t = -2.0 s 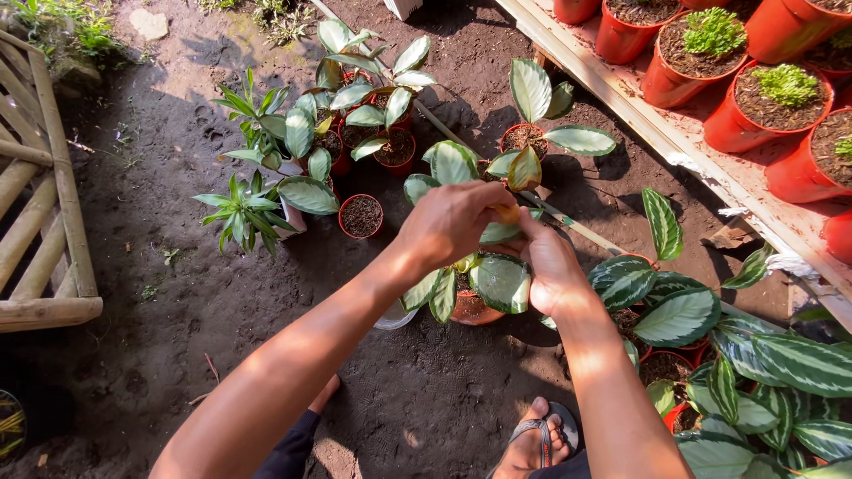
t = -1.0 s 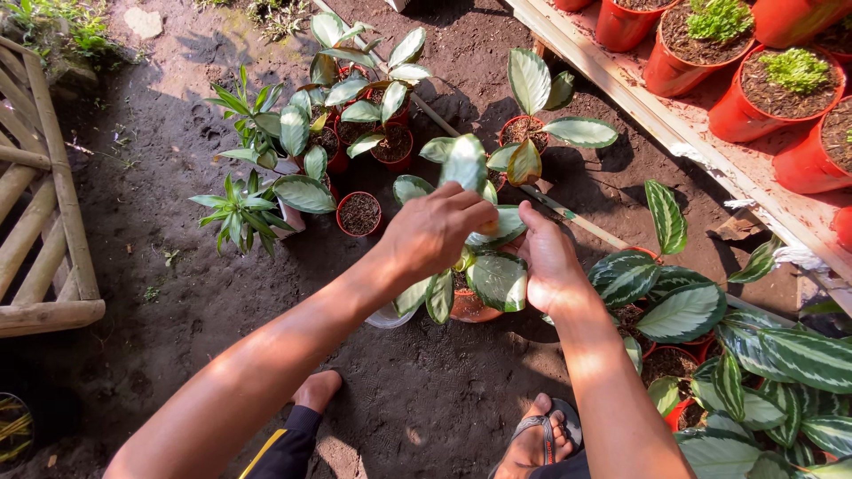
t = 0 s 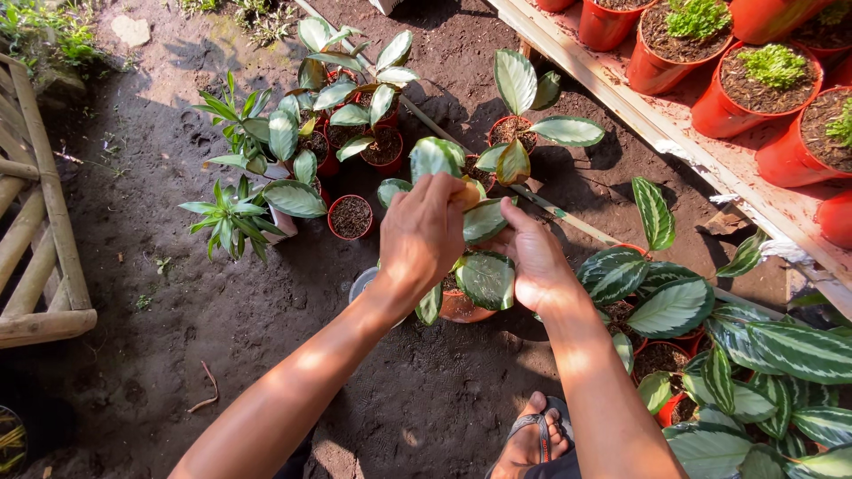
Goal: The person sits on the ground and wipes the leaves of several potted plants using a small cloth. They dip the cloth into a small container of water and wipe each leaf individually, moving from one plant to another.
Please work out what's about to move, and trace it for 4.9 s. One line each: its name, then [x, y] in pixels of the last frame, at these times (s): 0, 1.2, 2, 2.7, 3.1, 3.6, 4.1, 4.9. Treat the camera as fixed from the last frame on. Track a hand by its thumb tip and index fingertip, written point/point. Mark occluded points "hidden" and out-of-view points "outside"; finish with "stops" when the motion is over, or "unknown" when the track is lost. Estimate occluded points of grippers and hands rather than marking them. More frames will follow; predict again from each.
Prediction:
small yellow cloth: [467, 194] [491, 230] [478, 183] [471, 204] hidden hidden hidden [490, 206]
left hand: [462, 200]/[460, 193] [475, 235]/[491, 229] [469, 196]/[478, 187] [463, 207]/[474, 199] [462, 233]/[471, 229] [467, 239]/[463, 236] [459, 236]/[457, 232] [483, 213]/[484, 201]
right hand: [509, 195]/[481, 207] [543, 184]/[483, 202] [540, 185]/[481, 199] [486, 214]/[469, 218] [511, 205]/[481, 214] [513, 204]/[483, 212] [513, 200]/[482, 207] [548, 185]/[480, 201]

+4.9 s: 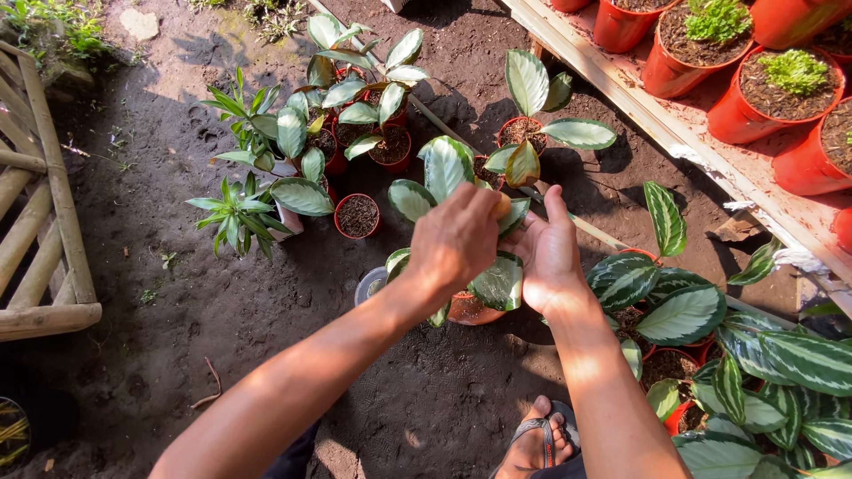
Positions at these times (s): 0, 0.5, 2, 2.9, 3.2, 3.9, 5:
small yellow cloth: [502, 206] [472, 189] [452, 182] hidden hidden [404, 158] hidden
left hand: [495, 213]/[496, 201] [477, 194]/[470, 174] [438, 181]/[438, 153] [392, 305]/[400, 303] [382, 298]/[392, 292] [406, 170]/[405, 140] [459, 207]/[473, 205]
right hand: [561, 186]/[490, 201] [569, 186]/[494, 197] [638, 154]/[582, 146] [460, 169]/[459, 158] [471, 166]/[475, 157] [457, 182]/[454, 175] [510, 150]/[461, 155]

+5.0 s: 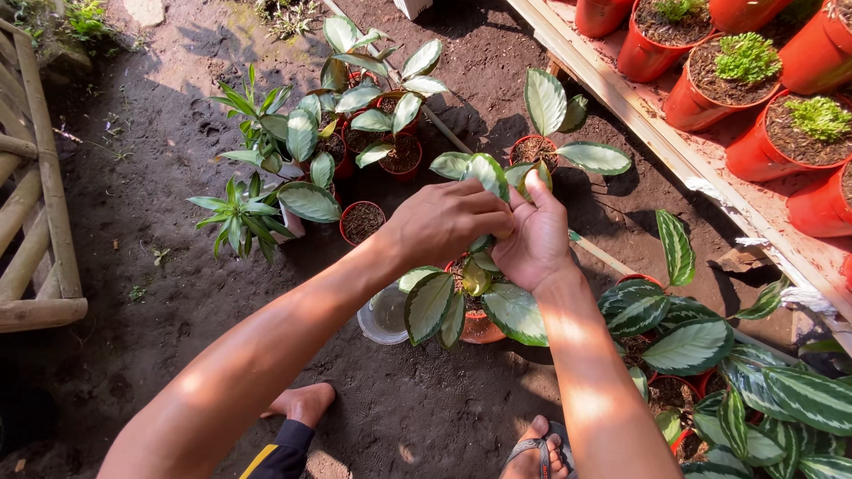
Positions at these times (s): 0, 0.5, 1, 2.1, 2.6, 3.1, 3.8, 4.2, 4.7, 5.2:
small yellow cloth: hidden [481, 143] [490, 144] hidden hidden hidden [468, 145] [385, 253] hidden hidden
left hand: [484, 229]/[499, 228] [467, 151]/[482, 147] [479, 154]/[489, 149] [464, 226]/[480, 234] [469, 197]/[485, 203] [464, 199]/[479, 202] [451, 147]/[473, 134] [383, 254]/[385, 226] [487, 332]/[486, 308] [533, 383]/[546, 368]
right hand: [535, 174]/[484, 175] [541, 169]/[486, 169] [544, 172]/[489, 170] [500, 204]/[485, 207] [501, 200]/[484, 203] [504, 201]/[481, 202] [514, 200]/[498, 170] [593, 229]/[586, 214] [545, 318]/[523, 296] [585, 318]/[531, 321]

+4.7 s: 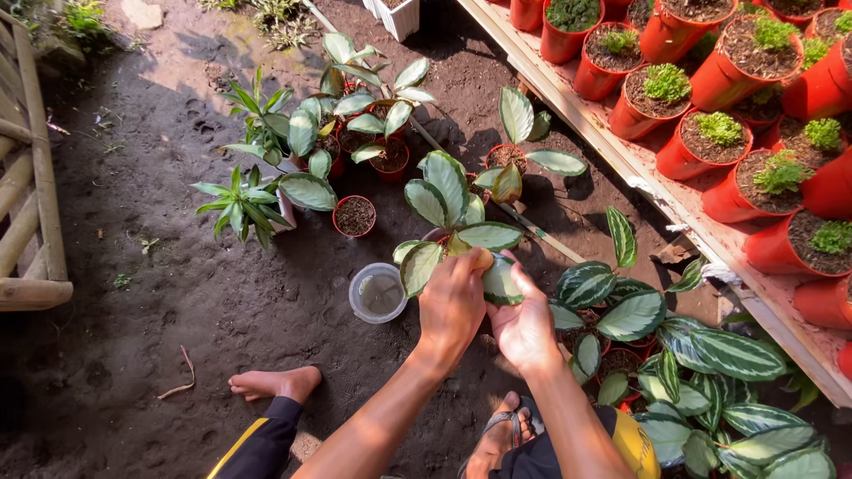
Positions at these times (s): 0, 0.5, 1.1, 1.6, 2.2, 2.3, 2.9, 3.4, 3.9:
small yellow cloth: hidden hidden [510, 253] [538, 276] [409, 294] [426, 290] [427, 299] [427, 305] [391, 279]
left hand: [477, 269]/[476, 248] [516, 303]/[526, 288] [503, 274]/[506, 253] [528, 296]/[538, 277] [412, 308]/[408, 289] [415, 301]/[412, 285] [442, 294]/[449, 278] [408, 314]/[417, 297] [388, 288]/[380, 280]
right hand: [520, 263]/[502, 250] [551, 265]/[509, 271] [556, 269]/[514, 255] [585, 267]/[513, 271] [530, 294]/[470, 293] [508, 290]/[450, 288] [505, 269]/[451, 265] [489, 276]/[450, 274] [468, 302]/[463, 317]

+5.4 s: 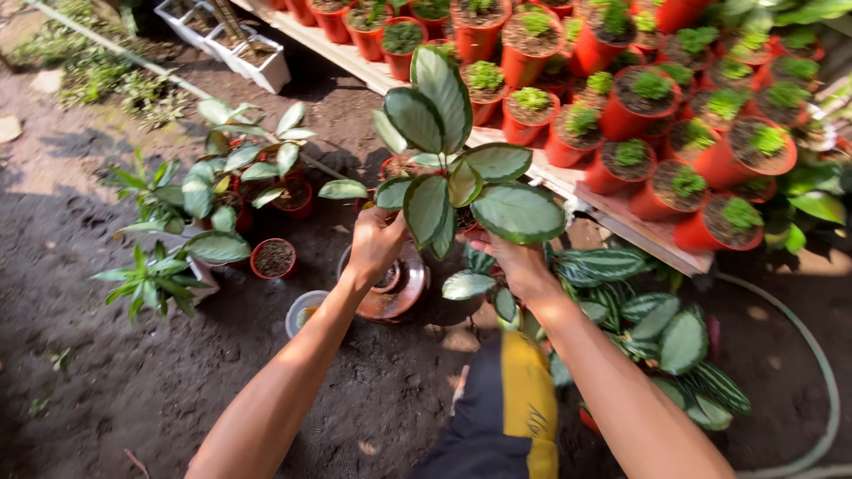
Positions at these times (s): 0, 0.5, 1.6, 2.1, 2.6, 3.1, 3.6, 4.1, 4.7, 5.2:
many-leaved calathea in red pot: [450, 193] [660, 275] [637, 382] [627, 387] [624, 390] [622, 388] [664, 398] [664, 398] hidden hidden
left hand: [411, 207]/[419, 215] [610, 270]/[611, 274] [590, 375]/[586, 370] [588, 388]/[583, 384] [591, 395]/[575, 382] [589, 393]/[574, 382] [580, 349]/[570, 348] [462, 222]/[453, 227] [377, 190]/[372, 196] [386, 197]/[378, 200]
right hand: [486, 217]/[480, 207] [659, 315]/[655, 304] [615, 420]/[613, 414] [612, 421]/[606, 414] [604, 426]/[595, 417] [600, 423]/[592, 414] [600, 385]/[586, 392] [467, 200]/[458, 207] [421, 194]/[415, 197] [419, 189]/[411, 193]

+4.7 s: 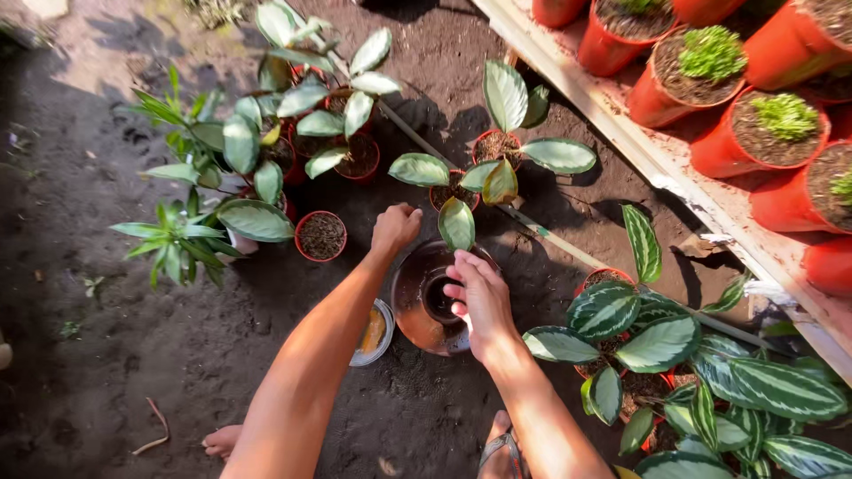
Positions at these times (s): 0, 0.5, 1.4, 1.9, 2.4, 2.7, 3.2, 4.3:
three-leaved calathea in red pot: [454, 193] [451, 206] [420, 279] [431, 310] [433, 313] [440, 304] [429, 319] [429, 319]
left hand: [421, 212]/[416, 213] [433, 216]/[425, 211] [383, 279]/[387, 270] [403, 307]/[406, 290] [407, 313]/[405, 282] [394, 311]/[395, 307] [382, 330]/[364, 328] [368, 323]/[358, 327]
right hand: [463, 265]/[457, 257] [461, 261]/[452, 255] [519, 276]/[495, 278] [469, 304]/[464, 301] [465, 311]/[464, 301] [474, 315]/[468, 311] [444, 352]/[408, 366] [448, 340]/[416, 348]

